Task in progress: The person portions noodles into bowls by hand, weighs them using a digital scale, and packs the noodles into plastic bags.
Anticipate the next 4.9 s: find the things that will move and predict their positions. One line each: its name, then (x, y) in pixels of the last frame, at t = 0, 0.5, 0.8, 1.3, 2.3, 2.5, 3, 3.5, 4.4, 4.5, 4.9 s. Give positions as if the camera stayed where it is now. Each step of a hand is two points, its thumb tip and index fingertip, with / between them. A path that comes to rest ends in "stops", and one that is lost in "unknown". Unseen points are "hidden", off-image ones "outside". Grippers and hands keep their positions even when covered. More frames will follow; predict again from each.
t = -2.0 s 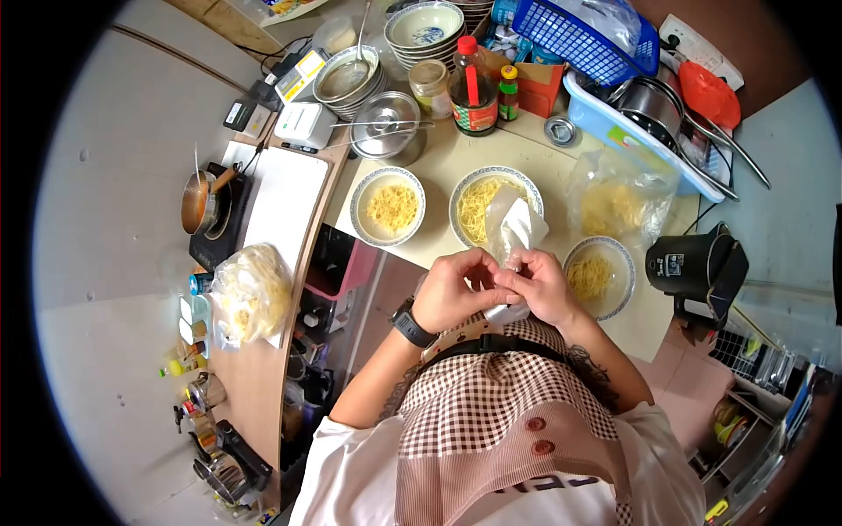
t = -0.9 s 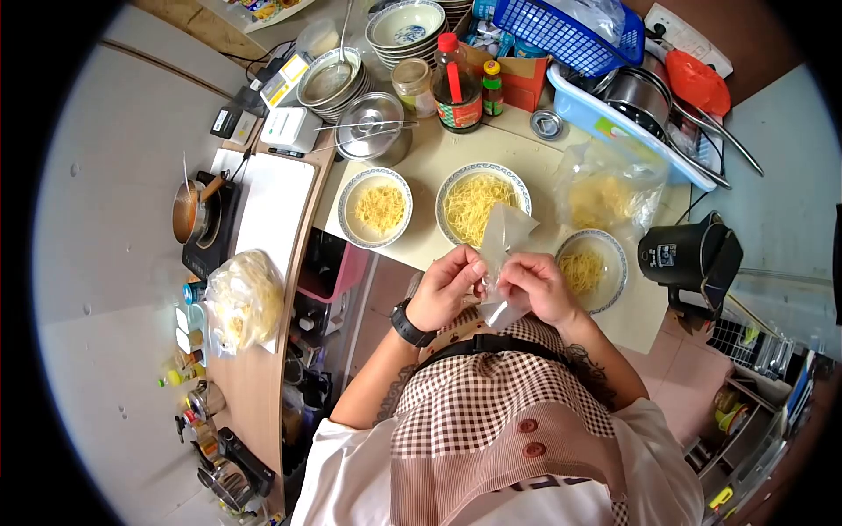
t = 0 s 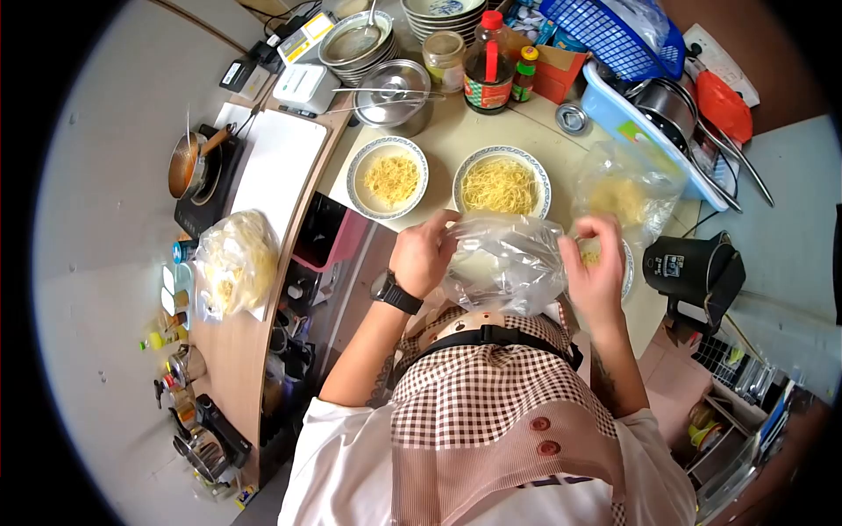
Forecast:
small clear plastic bag: (507, 260) (466, 260) (452, 263) (424, 262) (506, 201) (509, 187) (501, 186) (513, 221) (543, 234) (529, 243) (516, 196)
portion of yellow noodles: (500, 187) (500, 187) (500, 187) (485, 198) (493, 216) (505, 189) (500, 187) (504, 203) (515, 245) (517, 251) (519, 192)
left hand: (451, 236)/(456, 221) (423, 248)/(419, 240) (423, 261)/(423, 253) (398, 277)/(393, 262) (516, 251)/(547, 227) (516, 243)/(525, 215) (462, 176)/(457, 151) (516, 204)/(530, 195) (546, 225)/(543, 222) (549, 185)/(558, 212) (464, 118)/(465, 133)
right hand: (574, 228)/(574, 235) (492, 285)/(485, 249) (472, 291)/(463, 266) (496, 214)/(475, 180) (496, 224)/(478, 221) (504, 182)/(491, 182) (551, 204)/(564, 207) (521, 193)/(514, 168) (567, 218)/(565, 209) (570, 219)/(565, 209) (520, 294)/(524, 288)

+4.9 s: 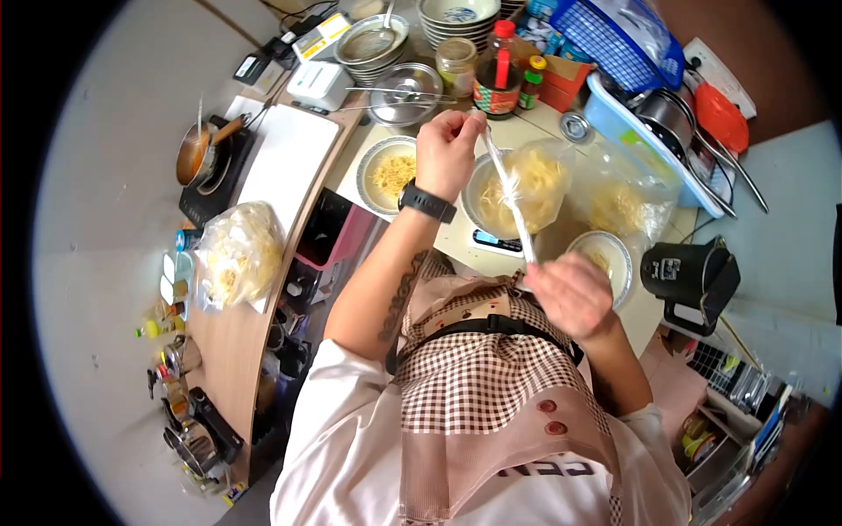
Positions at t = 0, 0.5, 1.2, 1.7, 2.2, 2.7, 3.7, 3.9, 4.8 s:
small clear plastic bag: (526, 188) (446, 296) (227, 258) hidden hidden hidden hidden hidden hidden
portion of yellow noodles: (529, 185) (441, 291) hidden hidden hidden hidden hidden hidden hidden
large plastic bag of packed noodle portions: (238, 254) (238, 254) (238, 254) (230, 250) (213, 263) (217, 253) (234, 244) stops
left hand: (479, 117)/(478, 132) (463, 312)/(464, 273) (223, 245)/(211, 243) (183, 274)/(170, 287) (145, 288)/(150, 278) (154, 311)/(154, 303) (208, 280)/(204, 269) (328, 239)/(327, 230) (611, 211)/(611, 205)
right hand: (529, 278)/(534, 271) (459, 329)/(462, 306) (431, 275)/(431, 265) (363, 266)/(361, 254) (234, 227)/(243, 203) (213, 179)/(215, 181) (351, 302)/(352, 284) (462, 315)/(461, 304) (639, 208)/(632, 200)

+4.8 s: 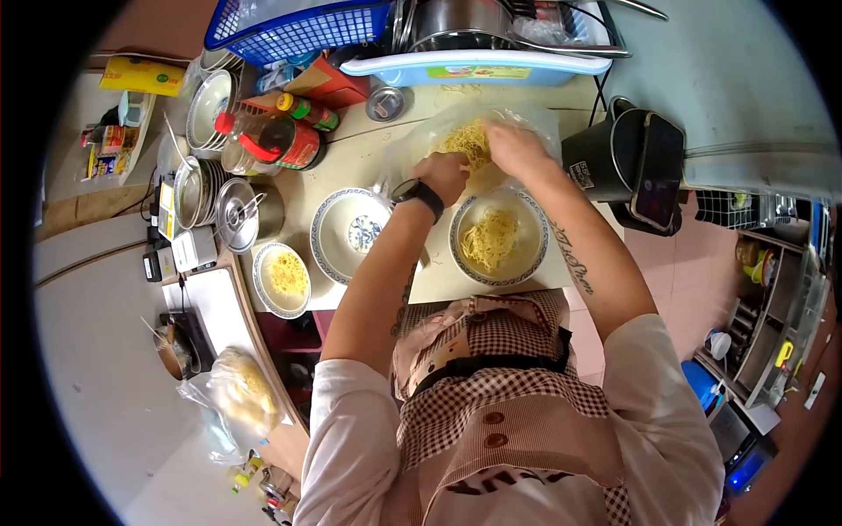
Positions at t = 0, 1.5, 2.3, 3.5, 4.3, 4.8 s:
bundle of yellow noodles: (468, 145) (493, 156) (580, 175) (357, 233) stops
small clump of noodle strands: hidden hidden hidden hidden (483, 241) (500, 238)
left hand: (462, 171)/(463, 160) (413, 100)/(395, 111) (482, 144)/(470, 136) (343, 365)/(341, 348) (379, 342)/(376, 328) (454, 285)/(453, 269)
right hand: (497, 138)/(487, 132) (518, 140)/(524, 124) (593, 183)/(570, 131) (435, 266)/(437, 255) (496, 243)/(504, 231) (509, 241)/(513, 232)

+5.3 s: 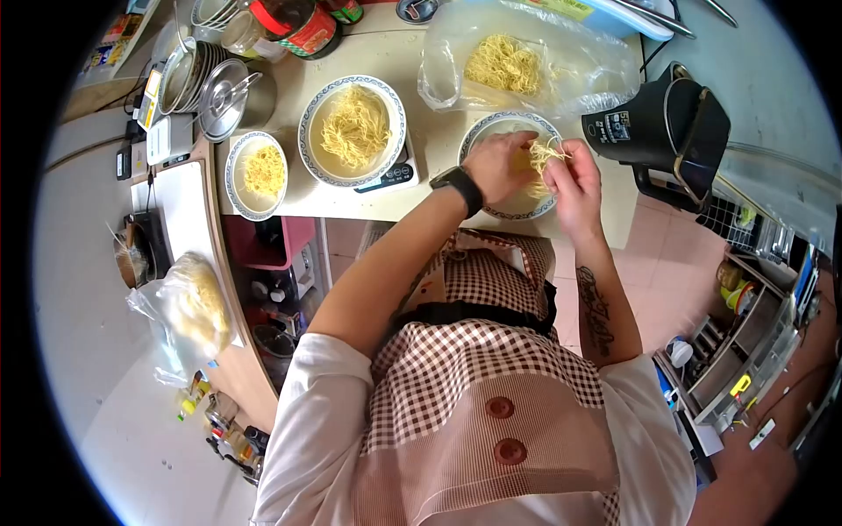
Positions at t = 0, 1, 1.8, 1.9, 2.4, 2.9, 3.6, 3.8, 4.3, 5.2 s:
small clump of noodle strands: (545, 154) (636, 201) (249, 130) (308, 138) hidden hidden hidden hidden hidden hidden
left hand: (528, 175)/(533, 136) (513, 163)/(520, 143) (342, 273)/(338, 249) (311, 276)/(309, 261) (288, 284)/(286, 275) (292, 271)/(290, 260) (303, 275)/(302, 267) (310, 290)/(310, 283) (311, 287)/(311, 278) (289, 72)/(298, 56)
right hand: (550, 158)/(553, 155) (764, 251)/(754, 219) (236, 113)/(238, 107) (294, 128)/(296, 123) (347, 141)/(353, 126) (444, 175)/(449, 161) unknown

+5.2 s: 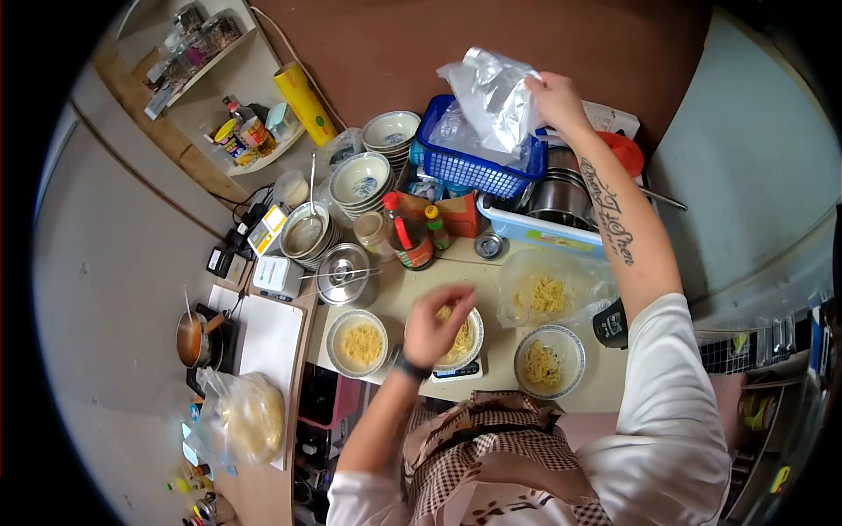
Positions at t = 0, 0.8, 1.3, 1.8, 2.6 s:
small clear plastic bag: (495, 97) (482, 176) (488, 192) (466, 204) (376, 330)
left hand: (473, 300)/(471, 292) (510, 175)/(505, 194) (484, 197)/(480, 210) (461, 201)/(464, 205) (347, 329)/(330, 310)
right hand: (527, 79)/(528, 93) (500, 208)/(507, 204) (499, 207)/(497, 205) (480, 211)/(475, 215) (520, 140)/(522, 129)

